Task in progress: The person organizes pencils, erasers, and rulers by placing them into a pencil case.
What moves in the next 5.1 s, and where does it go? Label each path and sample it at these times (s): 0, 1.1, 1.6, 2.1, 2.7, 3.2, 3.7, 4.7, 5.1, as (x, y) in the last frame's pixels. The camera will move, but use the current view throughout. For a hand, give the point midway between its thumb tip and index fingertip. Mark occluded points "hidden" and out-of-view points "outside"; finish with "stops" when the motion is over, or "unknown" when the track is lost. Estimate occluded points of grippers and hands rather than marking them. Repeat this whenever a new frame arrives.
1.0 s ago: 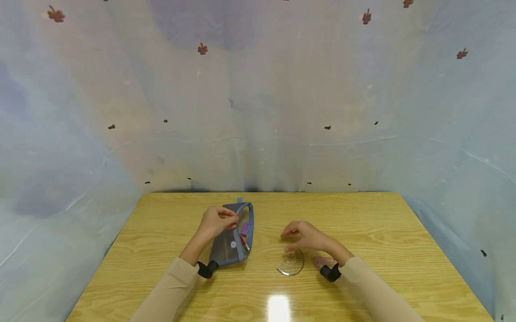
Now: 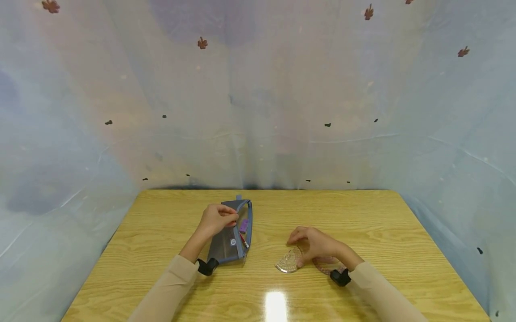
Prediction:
right hand: (288, 256) (290, 262) (290, 262) (290, 262) (289, 261) (291, 259) (292, 253) (293, 248) (292, 246)

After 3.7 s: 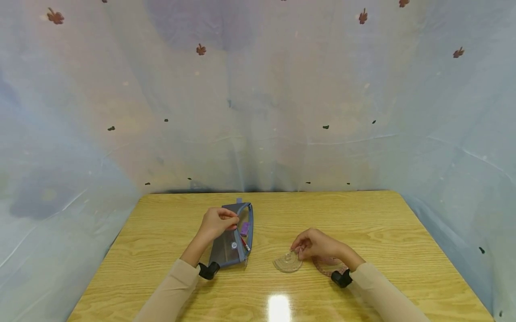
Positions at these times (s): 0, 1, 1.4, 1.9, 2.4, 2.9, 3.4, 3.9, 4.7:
clear plastic protractor: (289, 262) (288, 258) (287, 254) (282, 245) (279, 239) (269, 232) (259, 229) (252, 227) (246, 225)
right hand: (293, 255) (294, 249) (293, 247) (289, 240) (287, 237) (277, 231) (267, 224) (258, 222) (252, 220)

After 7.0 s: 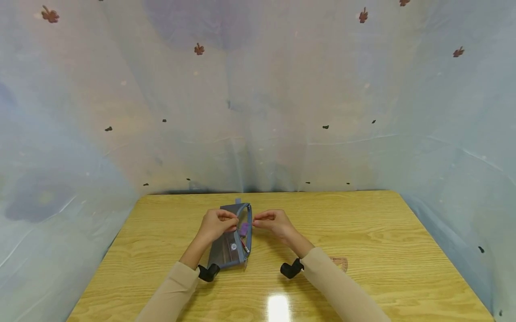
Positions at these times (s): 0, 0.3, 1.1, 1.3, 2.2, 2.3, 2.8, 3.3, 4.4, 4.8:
right hand: (251, 221) (254, 221) (266, 223) (270, 224) (292, 229) (292, 229) (298, 233) (307, 238) (325, 252) (330, 258)

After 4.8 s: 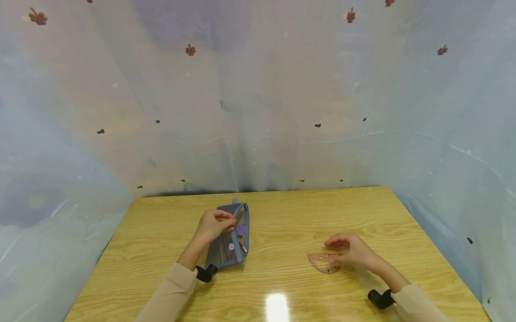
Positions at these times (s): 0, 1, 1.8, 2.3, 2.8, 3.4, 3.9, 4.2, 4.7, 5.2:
pink plastic protractor: (325, 262) (325, 262) (324, 262) (323, 262) (324, 263) (326, 262) (324, 263) (321, 261) (315, 257) (308, 252)

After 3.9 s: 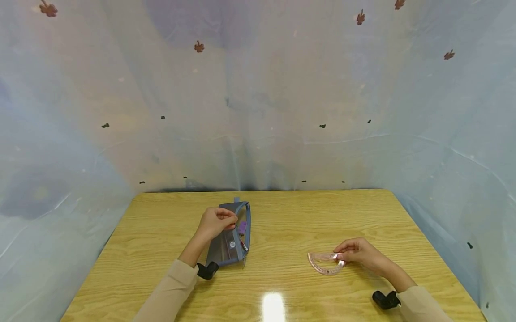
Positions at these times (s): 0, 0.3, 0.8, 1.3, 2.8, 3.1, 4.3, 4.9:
pink plastic protractor: (326, 263) (323, 261) (317, 257) (310, 252) (283, 236) (279, 233) (263, 227) (255, 227)
right hand: (334, 256) (332, 254) (327, 251) (321, 246) (293, 231) (289, 229) (272, 225) (262, 226)

